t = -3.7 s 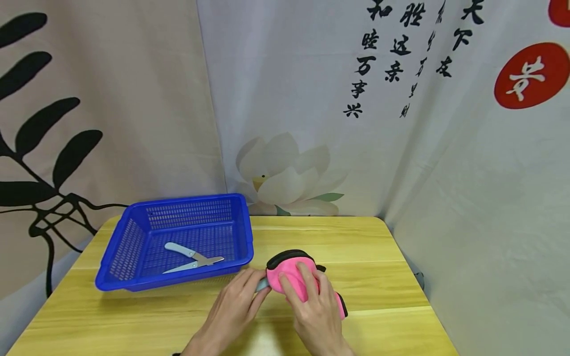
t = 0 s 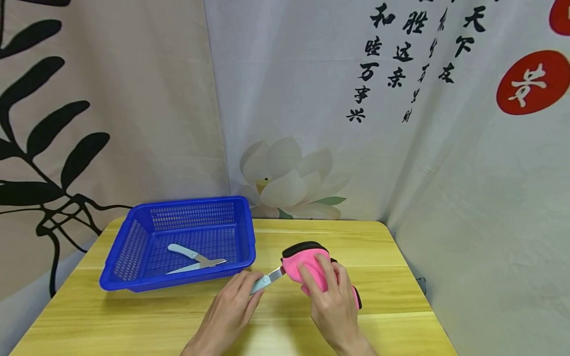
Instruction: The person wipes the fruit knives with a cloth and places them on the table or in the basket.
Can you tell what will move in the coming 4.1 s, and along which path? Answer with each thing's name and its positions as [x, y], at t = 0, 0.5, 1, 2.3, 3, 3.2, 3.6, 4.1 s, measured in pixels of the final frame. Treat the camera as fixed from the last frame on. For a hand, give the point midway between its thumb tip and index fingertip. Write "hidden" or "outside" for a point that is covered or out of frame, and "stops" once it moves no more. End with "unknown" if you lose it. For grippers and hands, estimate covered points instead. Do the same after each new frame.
pink cloth with black trim: [314, 271] [300, 281] [308, 277] [300, 280] [305, 277] [311, 272] [325, 264] [307, 274]
right hand: [296, 274] [280, 287] [289, 279] [283, 285] [287, 280] [292, 275] [307, 264] [289, 277]

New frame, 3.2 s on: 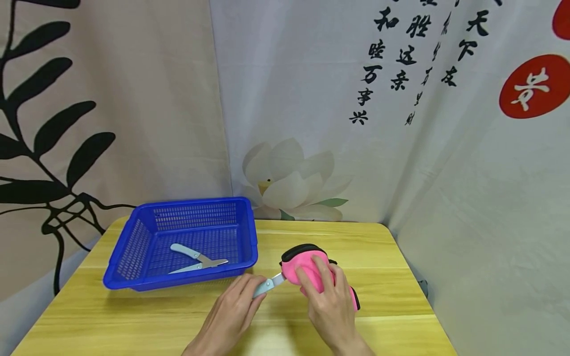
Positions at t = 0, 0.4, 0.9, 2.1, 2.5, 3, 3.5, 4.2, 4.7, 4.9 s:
fruit knife with light blue handle: [271, 283] [270, 284] [268, 282] [268, 285] [265, 284] [264, 282] [265, 302] [271, 293] stops
pink cloth with black trim: [313, 273] [328, 265] [309, 274] [316, 271] [328, 263] [322, 267] [299, 281] [307, 272] [321, 262] [325, 261]
right hand: [295, 276] [309, 264] [292, 278] [297, 272] [318, 264] [315, 272] [286, 288] [296, 277] [305, 265] [309, 264]

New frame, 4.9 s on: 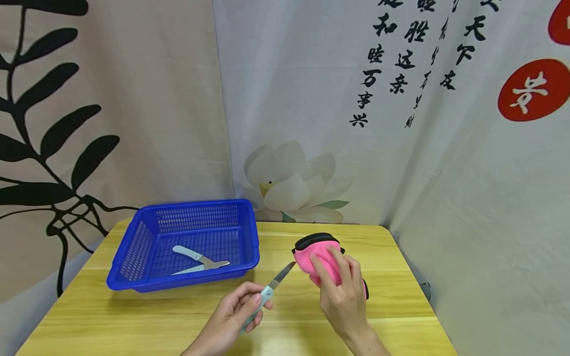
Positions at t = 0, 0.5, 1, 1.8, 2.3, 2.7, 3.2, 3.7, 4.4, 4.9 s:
pink cloth with black trim: [325, 262] [299, 281] [298, 279] [317, 266] [324, 264] [299, 279] [299, 277] [306, 269] [324, 259] [314, 265]
right hand: [309, 265] [286, 288] [288, 288] [302, 268] [310, 267] [286, 288] [289, 285] [295, 275] [307, 260] [300, 269]

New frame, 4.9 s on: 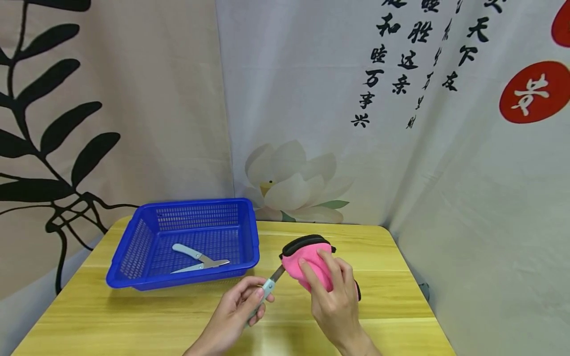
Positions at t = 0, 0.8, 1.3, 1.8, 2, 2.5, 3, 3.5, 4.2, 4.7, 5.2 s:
pink cloth with black trim: [314, 265] [306, 270] [318, 264] [319, 265] [305, 272] [300, 275] [310, 267] [325, 260] [301, 279] [302, 278] [312, 268]
right hand: [301, 269] [295, 275] [303, 266] [305, 269] [293, 278] [288, 281] [299, 270] [312, 263] [290, 286] [292, 283] [302, 274]

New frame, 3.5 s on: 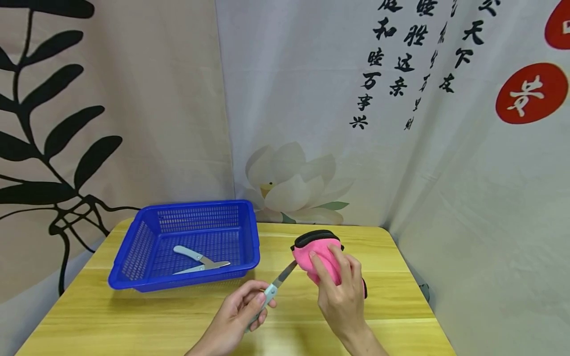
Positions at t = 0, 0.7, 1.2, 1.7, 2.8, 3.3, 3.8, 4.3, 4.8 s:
fruit knife with light blue handle: [272, 290] [269, 297] [269, 295] [272, 293] [243, 285] [202, 251] [198, 243] [200, 260] [200, 260]
pink cloth with black trim: [324, 260] [300, 279] [302, 278] [311, 268] [326, 268] [332, 270] [336, 271] [340, 277] [357, 279]
left hand: [264, 292] [264, 291] [265, 292] [264, 294] [234, 288] [195, 254] [192, 244] [190, 239] [210, 244]
right hand: [311, 263] [289, 286] [291, 282] [301, 274] [310, 269] [317, 270] [329, 274] [333, 276] [353, 278]

